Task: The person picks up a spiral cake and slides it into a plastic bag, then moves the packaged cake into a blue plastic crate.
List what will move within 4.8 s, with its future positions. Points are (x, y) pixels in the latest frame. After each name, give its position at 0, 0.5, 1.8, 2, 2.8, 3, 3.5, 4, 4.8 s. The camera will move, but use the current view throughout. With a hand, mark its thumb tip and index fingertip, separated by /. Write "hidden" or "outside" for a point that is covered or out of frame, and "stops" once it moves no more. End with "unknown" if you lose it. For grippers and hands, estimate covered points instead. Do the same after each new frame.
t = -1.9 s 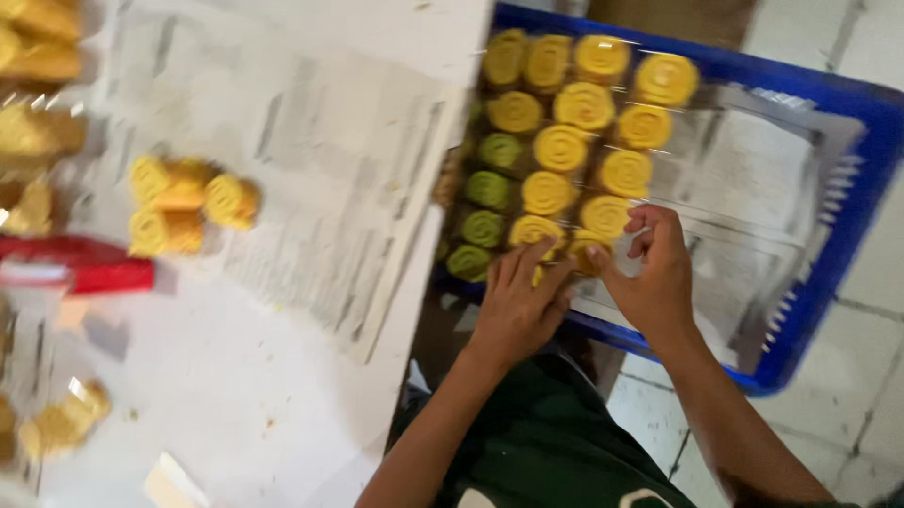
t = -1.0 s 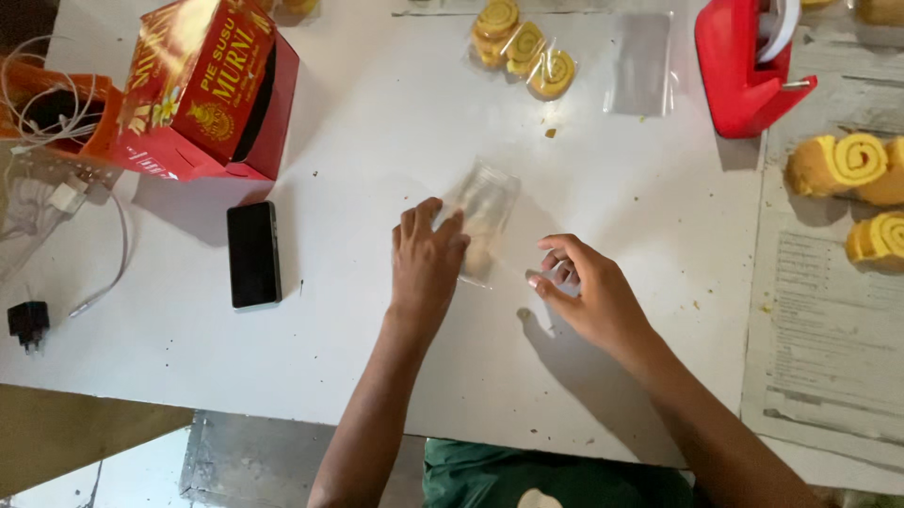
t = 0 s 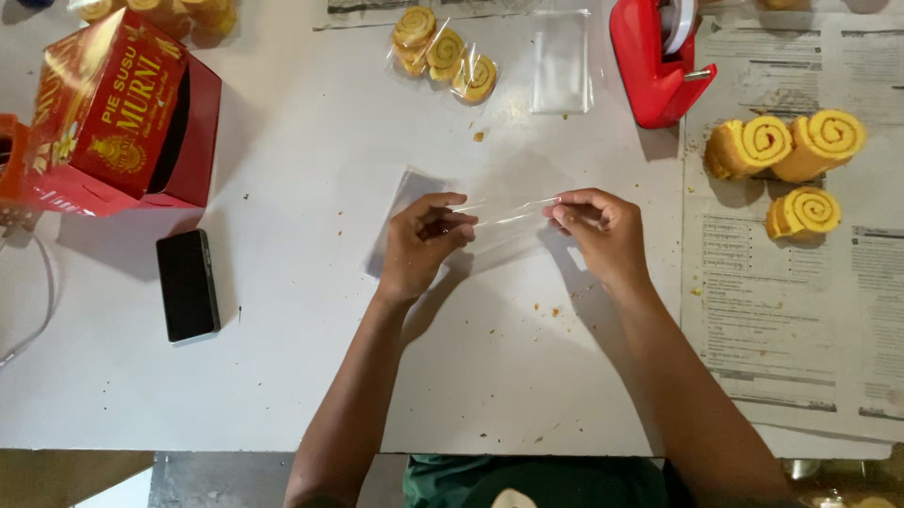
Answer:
yellow spiral cake slice: (808, 212) (808, 212) (803, 213) (809, 214) (566, 235) stops
clear plastic wrapper: (508, 222) (493, 222) (563, 239) (568, 236) (559, 238) (563, 235) (570, 231) (553, 237) (563, 239)
left hand: (472, 231)/(463, 201) (396, 228)/(395, 218) (532, 283)/(537, 257) (535, 281)/(535, 255) (535, 284)/(532, 251) (517, 256)/(517, 228) (518, 254)/(523, 224) (517, 252)/(517, 217) (544, 253)/(559, 228)
right hand: (554, 211)/(556, 198) (592, 216)/(593, 187) (769, 223)/(832, 204) (778, 227)/(837, 202) (541, 260)/(583, 216) (589, 246)/(617, 209) (609, 242)/(620, 217) (582, 247)/(576, 208) (578, 243)/(595, 199)

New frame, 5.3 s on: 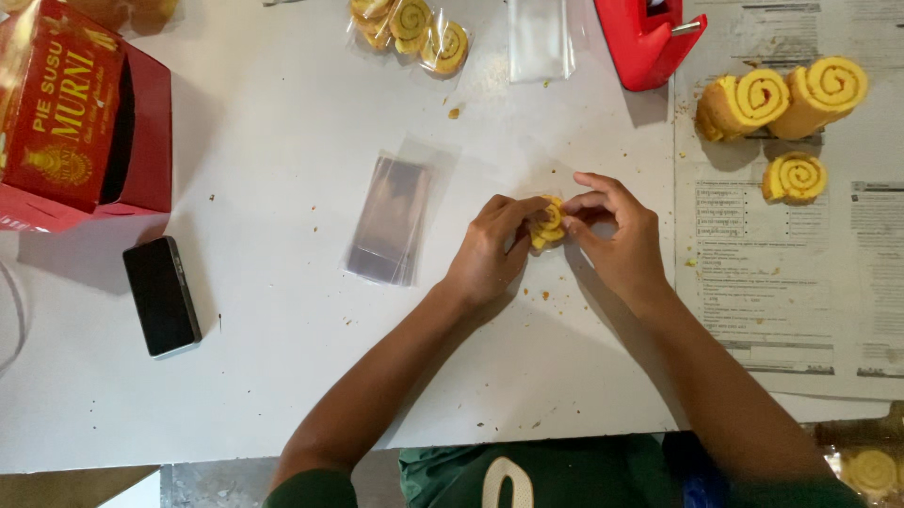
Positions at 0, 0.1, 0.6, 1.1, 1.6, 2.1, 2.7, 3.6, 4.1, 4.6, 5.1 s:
right hand: (566, 220)/(573, 177) (562, 220)/(575, 175) (564, 221)/(568, 180) (562, 221)/(571, 185) (556, 222)/(575, 187) (554, 223)/(571, 188) (715, 4)/(708, 9) (677, 44)/(676, 68) (613, 131)/(609, 123) (565, 216)/(577, 168) (557, 214)/(584, 177)

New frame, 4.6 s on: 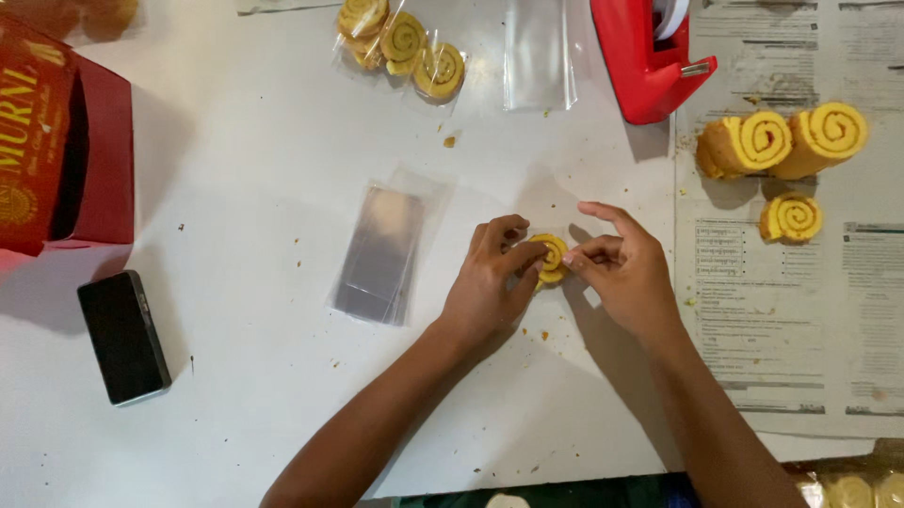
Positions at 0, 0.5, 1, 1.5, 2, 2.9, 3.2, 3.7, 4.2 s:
yellow spiral cake slice: (548, 258) (546, 255) (544, 257) (548, 254) (549, 257) (634, 349) (791, 497) outside outside
clear plastic wrapper: (549, 258) (548, 257) (545, 258) (548, 254) (550, 257) (634, 349) (791, 497) outside outside
left hand: (538, 268)/(543, 252) (537, 265)/(541, 252) (537, 266)/(540, 253) (538, 268)/(541, 256) (537, 268)/(539, 252) (616, 356)/(622, 301) outside/(815, 470) outside outside
right hand: (568, 257)/(580, 207) (561, 256)/(589, 219) (555, 254)/(587, 220) (551, 254)/(586, 230) (555, 261)/(588, 237) (637, 369)/(674, 328) (785, 504)/(800, 485) outside outside

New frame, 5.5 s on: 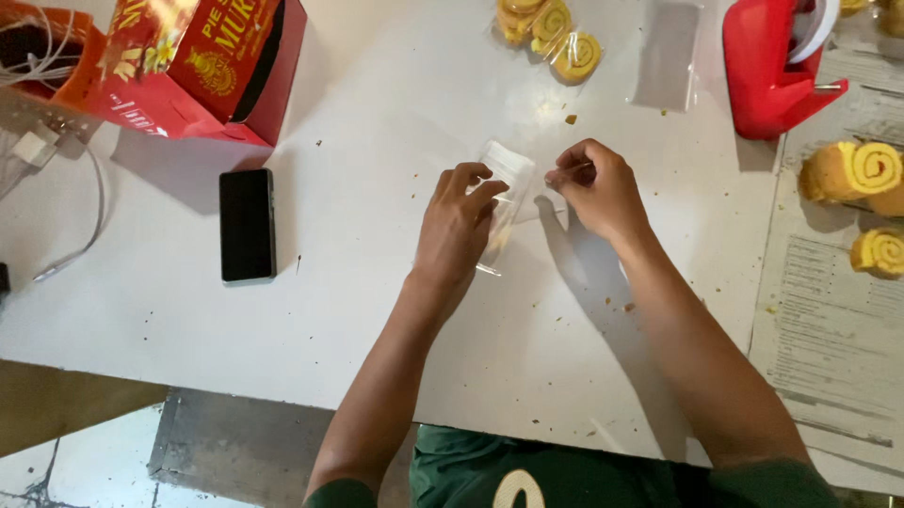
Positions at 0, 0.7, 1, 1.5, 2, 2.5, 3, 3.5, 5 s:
yellow spiral cake slice: (880, 251) (880, 251) (880, 251) (889, 256) (791, 226) (639, 226) stops
clear plastic wrapper: (511, 200) (623, 208) (620, 232) (620, 232) (620, 232) (620, 232) (621, 225) stops
left hand: (492, 206)/(503, 193) (590, 223)/(591, 158) (590, 231)/(593, 168) (609, 225)/(607, 175) (600, 213)/(598, 170) (596, 215)/(591, 169) (597, 212)/(592, 169) (606, 226)/(623, 191) (604, 234)/(630, 220)
right hand: (551, 180)/(559, 169) (681, 225)/(683, 217) (763, 231)/(775, 227) (837, 256)/outside (762, 246)/(818, 197) (606, 241)/(661, 200) (639, 241)/(669, 207) (664, 241)/(669, 221) (668, 237)/(670, 207)

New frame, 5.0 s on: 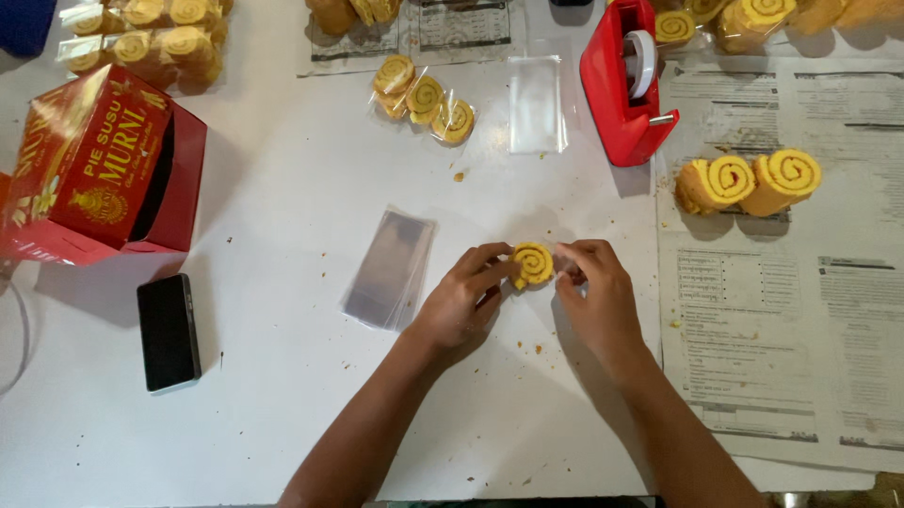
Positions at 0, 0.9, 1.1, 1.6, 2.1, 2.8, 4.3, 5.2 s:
clear plastic wrapper: (534, 264) (531, 269) (526, 265) (530, 263) (534, 263) (529, 273) (527, 290) (535, 276)
left hand: (498, 286)/(517, 269) (506, 285)/(523, 264) (496, 270)/(503, 243) (523, 295)/(526, 252) (525, 296)/(526, 270) (524, 302)/(521, 277) (534, 317)/(522, 285) (525, 312)/(518, 282)
right hand: (563, 274)/(558, 246) (525, 292)/(532, 245) (508, 296)/(520, 253) (543, 288)/(521, 263) (554, 282)/(541, 259) (526, 299)/(535, 275) (661, 111)/(655, 122) (599, 203)/(600, 194)

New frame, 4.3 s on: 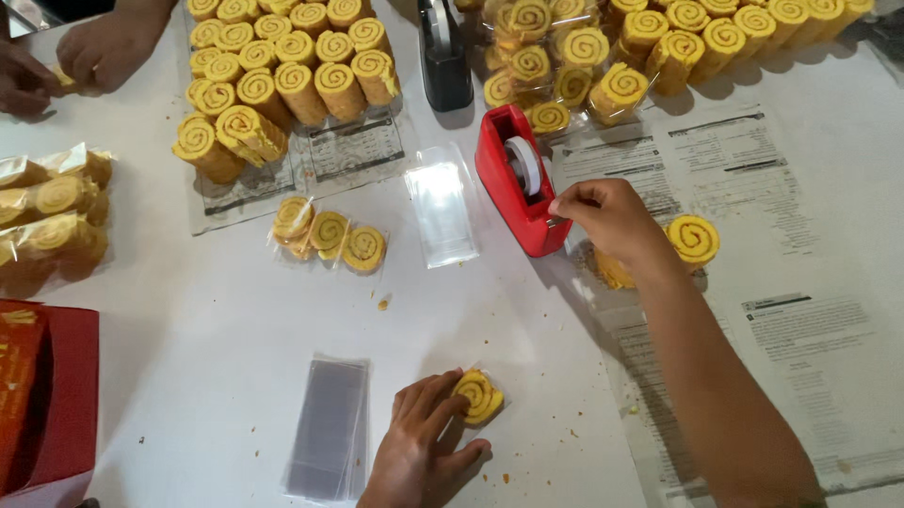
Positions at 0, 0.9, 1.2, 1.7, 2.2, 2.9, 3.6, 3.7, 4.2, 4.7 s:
yellow spiral cake slice: (477, 397) (465, 401) (469, 405) (476, 403) (477, 401) (476, 402) (476, 399) (476, 397) (477, 395) (607, 471)
clear plastic wrapper: (479, 395) (469, 398) (468, 401) (475, 400) (476, 400) (476, 402) (476, 399) (476, 397) (477, 395) (610, 472)
left hand: (487, 442)/(466, 408) (474, 447)/(458, 415) (475, 451)/(466, 413) (481, 463)/(472, 413) (487, 464)/(477, 409) (485, 463)/(477, 408) (487, 463)/(475, 410) (485, 464)/(475, 410) (459, 414)/(433, 380) (599, 497)/(563, 437)
right hand: (553, 205)/(552, 214) (522, 299)/(521, 290) (491, 386)/(491, 374) (491, 404)/(496, 361) (496, 393)/(498, 386) (487, 399)/(503, 369) (486, 398)/(497, 371) (485, 395)/(500, 365) (494, 398)/(512, 377) (612, 490)/(629, 447)

